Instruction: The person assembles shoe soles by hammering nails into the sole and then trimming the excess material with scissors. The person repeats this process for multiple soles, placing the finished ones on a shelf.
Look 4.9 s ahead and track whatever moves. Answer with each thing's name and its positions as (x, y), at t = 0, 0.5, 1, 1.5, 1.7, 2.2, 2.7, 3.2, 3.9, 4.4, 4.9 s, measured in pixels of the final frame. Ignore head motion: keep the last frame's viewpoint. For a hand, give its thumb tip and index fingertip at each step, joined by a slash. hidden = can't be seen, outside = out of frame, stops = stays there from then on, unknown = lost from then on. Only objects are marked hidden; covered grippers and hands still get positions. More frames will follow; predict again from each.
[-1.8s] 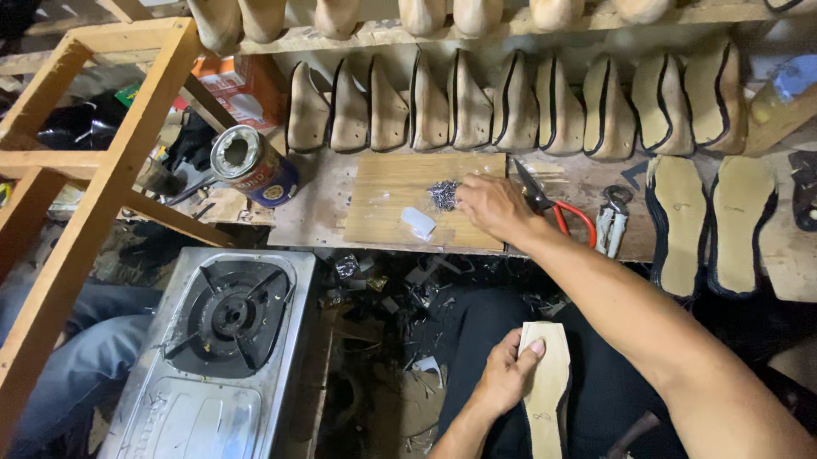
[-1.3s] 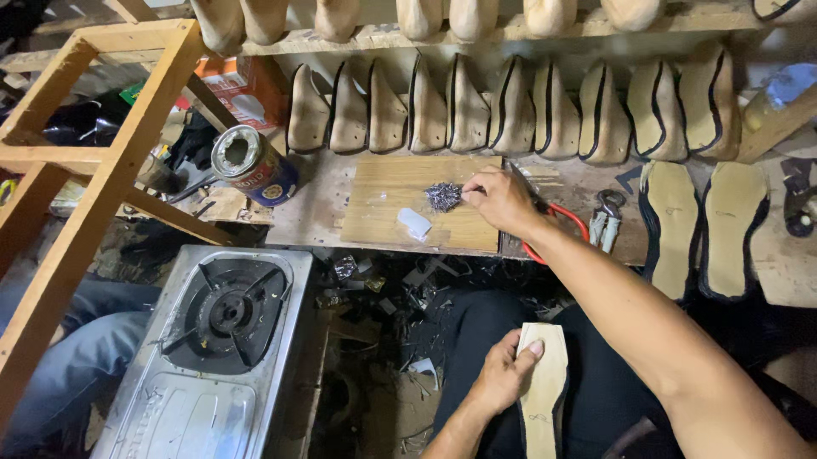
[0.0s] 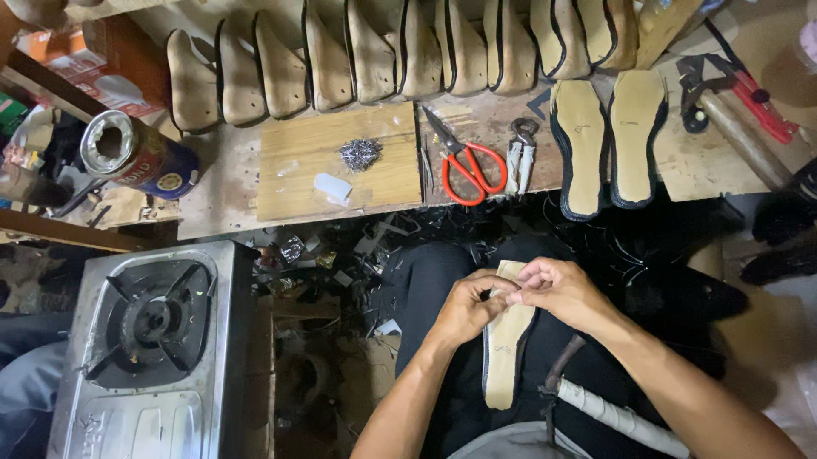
wooden shoe last with tan insole attached: (506, 339) (506, 337) (507, 336) (507, 337) (509, 338) (512, 321) (493, 344) (471, 338) (461, 345) (458, 367) (468, 367)
hammer with white-wrapped handle: (590, 403) (590, 403) (600, 372) (561, 332) (592, 350) (570, 394) (596, 379) stops
red-handled scissors: (458, 153) (458, 153) (458, 153) (458, 153) (458, 153) (458, 153) (458, 153) (463, 153) (523, 346) (519, 354) (520, 344)
left hand: (511, 299)/(516, 289) (508, 297)/(509, 295) (507, 300)/(509, 294) (518, 314)/(500, 283) (518, 314)/(502, 281) (537, 335)/(502, 280) (491, 329)/(471, 279) (463, 328)/(464, 295) (414, 295)/(438, 282) (411, 318)/(434, 299) (429, 321)/(450, 307)
right hand: (519, 297)/(520, 283) (558, 367)/(561, 341) (556, 370)/(564, 357) (548, 351)/(555, 341) (564, 355)/(562, 339) (583, 410)/(577, 377) (490, 223)/(490, 199) (473, 188)/(477, 156) (524, 371)/(530, 347) (524, 376)/(533, 364) (519, 364)/(533, 353)

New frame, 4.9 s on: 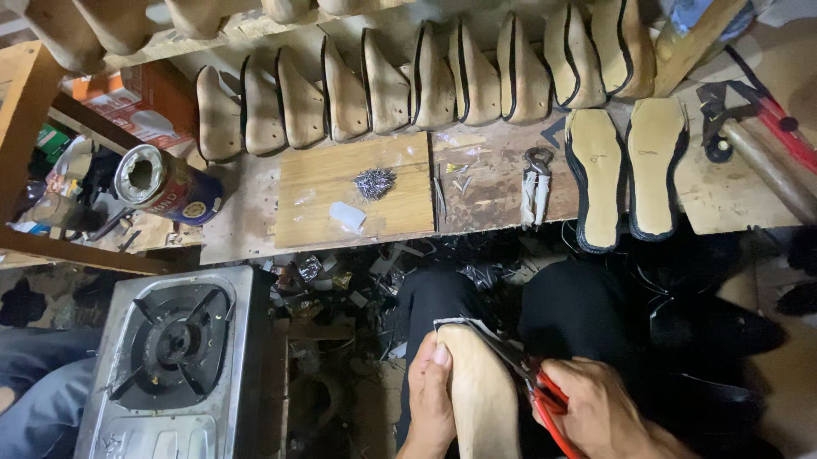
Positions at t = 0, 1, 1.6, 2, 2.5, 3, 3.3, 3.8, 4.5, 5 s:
wooden shoe last with tan insole attached: (481, 398) (406, 334) (380, 349) (373, 363) (509, 364) (452, 381) (447, 409) (455, 432) (450, 399) (402, 336)
red-handled scissors: (534, 380) (536, 341) (535, 382) (538, 400) (601, 329) (561, 381) (548, 379) (551, 392) (479, 195) (472, 190)
left hand: (442, 349)/(463, 334) (479, 362)/(471, 331) (457, 381)/(452, 349) (452, 401)/(449, 373) (489, 434)/(486, 397) (384, 340)/(389, 323) (455, 368)/(457, 347) (482, 403)/(487, 381) (451, 359)/(450, 344) (347, 286)/(359, 281)
right hand: (535, 396)/(549, 386) (506, 362)/(501, 357) (528, 408)/(541, 387) (539, 419)/(561, 414) (582, 338)/(559, 318) (545, 407)/(539, 405) (541, 407)/(542, 368) (556, 414)/(555, 385) (480, 213)/(495, 199) (469, 398)/(454, 352)

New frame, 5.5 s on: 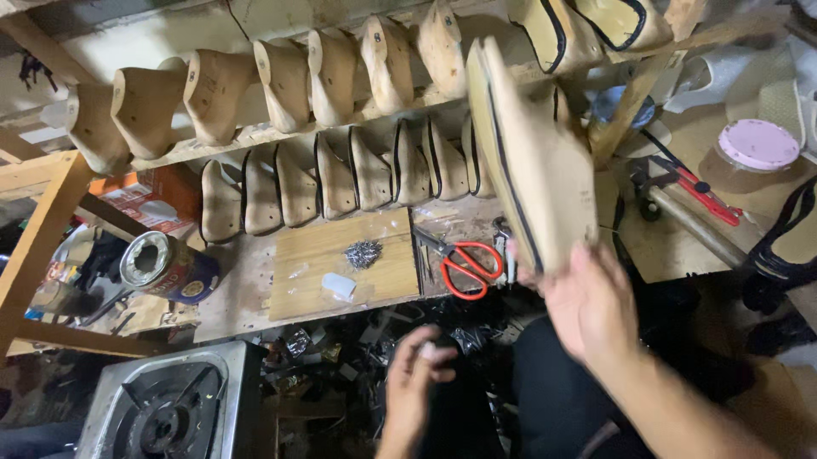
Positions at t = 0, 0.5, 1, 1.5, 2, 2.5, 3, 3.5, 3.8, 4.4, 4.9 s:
wooden shoe last with tan insole attached: (534, 159) (492, 37) (495, 67) stops
wooden shoe last: (442, 48) (442, 48) (442, 48) (434, 41) (440, 83) (496, 340) (511, 372) (521, 375) (523, 375) (515, 393) (515, 393)
tan insole with black edge: (551, 240) (551, 240) (551, 240) (551, 240) (551, 240) (551, 240) (551, 240) (569, 209) (549, 231) (551, 228) (613, 182)
left hand: (431, 348)/(433, 329) (463, 380)/(463, 372) (468, 382)/(469, 374) (471, 382)/(472, 374) (472, 372)/(471, 358) (470, 399)/(460, 332) (469, 390)/(481, 347) (479, 383)/(492, 347) (498, 416)/(493, 350) (556, 352)/(569, 304) (584, 340)/(571, 277)
right hand: (578, 246)/(547, 219) (543, 41)/(511, 50) (506, 95)/(509, 88) (429, 63)/(453, 44) (480, 101)/(480, 113) (561, 321)/(553, 276) (575, 314)/(557, 265) (597, 224)/(588, 211) (571, 262)/(565, 256) (569, 258)/(567, 256) (719, 188)/(701, 188)

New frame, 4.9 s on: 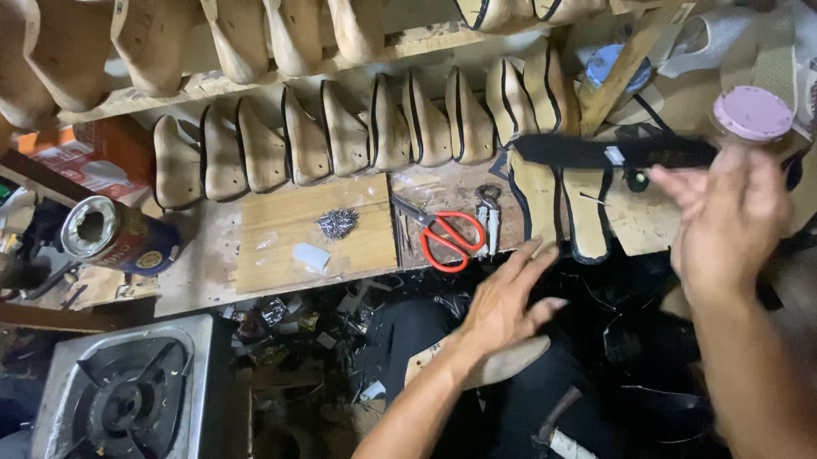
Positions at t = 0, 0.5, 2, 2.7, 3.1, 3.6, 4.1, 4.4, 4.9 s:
wooden shoe last: (492, 362) (484, 374) (495, 347) (472, 331) (462, 349) (478, 344) (498, 332) (491, 335) (498, 331)
tan insole with black edge: (613, 153) (538, 328) (482, 346) (466, 352) (468, 372) (478, 362) (486, 345) (478, 348) (478, 346)
left hand: (562, 313)/(554, 250) (485, 343)/(487, 330) (444, 373)/(424, 321) (416, 363)/(403, 342) (400, 381)/(388, 355) (418, 370)/(406, 345) (447, 345)/(436, 330) (451, 343)/(439, 328) (456, 339)/(444, 323)
right hand: (711, 160)/(692, 160) (526, 375)/(518, 346) (472, 370)/(466, 345) (541, 346)/(546, 301) (546, 365)/(545, 327) (559, 352)/(556, 327) (439, 260)/(437, 248) (381, 211)/(380, 205) (379, 209)/(379, 205)

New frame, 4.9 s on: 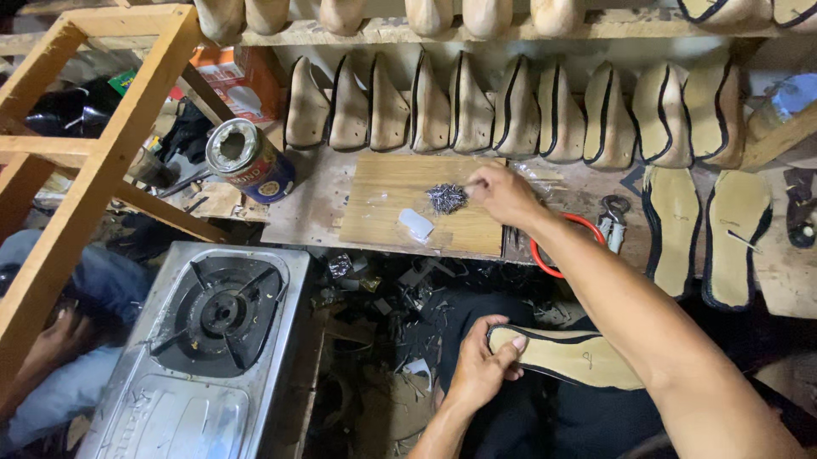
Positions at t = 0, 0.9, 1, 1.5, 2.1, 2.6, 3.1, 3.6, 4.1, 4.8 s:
hammer with white-wrapped handle: (645, 450) (645, 450) (645, 450) (645, 450) (645, 450) (645, 450) (646, 423) (539, 365) (578, 403) outside
wooden shoe last: (564, 347) (565, 346) (568, 347) (574, 363) (579, 339) (571, 346) (568, 347) (574, 347) (569, 348) (566, 372)
tan insole with black edge: (568, 357) (570, 356) (573, 356) (577, 358) (593, 351) (573, 354) (572, 355) (578, 357) (572, 357) (576, 387)
left hand: (521, 341)/(509, 322) (522, 337)/(509, 319) (523, 336)/(509, 318) (518, 334)/(507, 315) (510, 338)/(510, 320) (522, 329)/(506, 311) (518, 332)/(506, 311) (512, 335)/(504, 312) (508, 335)/(498, 312) (499, 393)/(489, 363)
right hand: (471, 192)/(470, 188) (468, 187)/(467, 185) (475, 200)/(474, 201) (500, 326)/(503, 323) (495, 333)/(502, 331) (596, 427)/(607, 415) (605, 448)/(605, 416) (534, 395)/(534, 356) (563, 437)/(569, 410) (623, 416)/(629, 381)

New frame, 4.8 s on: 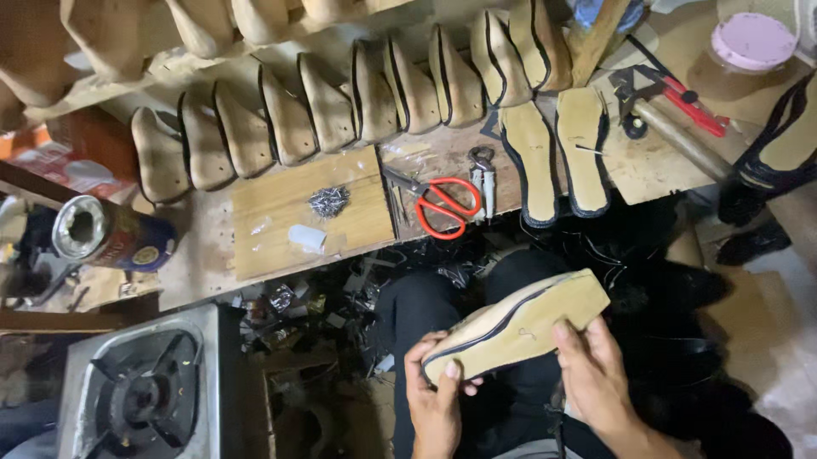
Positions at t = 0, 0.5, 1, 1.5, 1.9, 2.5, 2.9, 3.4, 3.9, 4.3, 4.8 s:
hammer with white-wrapped handle: (558, 414) (558, 414) (558, 414) (558, 414) (558, 414) (558, 414) (558, 414) (558, 414) (578, 398) (539, 335) (562, 341)
wooden shoe last: (506, 319) (507, 379) (482, 361) (489, 347) (491, 345) (510, 350) stops
tan insole with black edge: (518, 329) (509, 388) (481, 361) (488, 348) (491, 345) (512, 349) stops
left hand: (455, 363)/(439, 339) (504, 376)/(495, 333) (452, 322)/(458, 309) (462, 319)/(466, 307) (465, 315)/(469, 303) (501, 304)/(487, 281) (507, 311)/(502, 293) (507, 316)/(507, 309) (510, 317)/(507, 312) (504, 317)/(505, 308) (515, 330)/(495, 299)
right hand: (563, 338)/(560, 305) (516, 387)/(507, 343) (457, 268)/(453, 252) (361, 208)/(361, 200) (361, 189)/(367, 193) (505, 274)/(504, 281) (521, 300)/(522, 299) (508, 314)/(517, 302) (601, 424)/(587, 371) (555, 356)/(556, 346) (573, 373)/(572, 352)

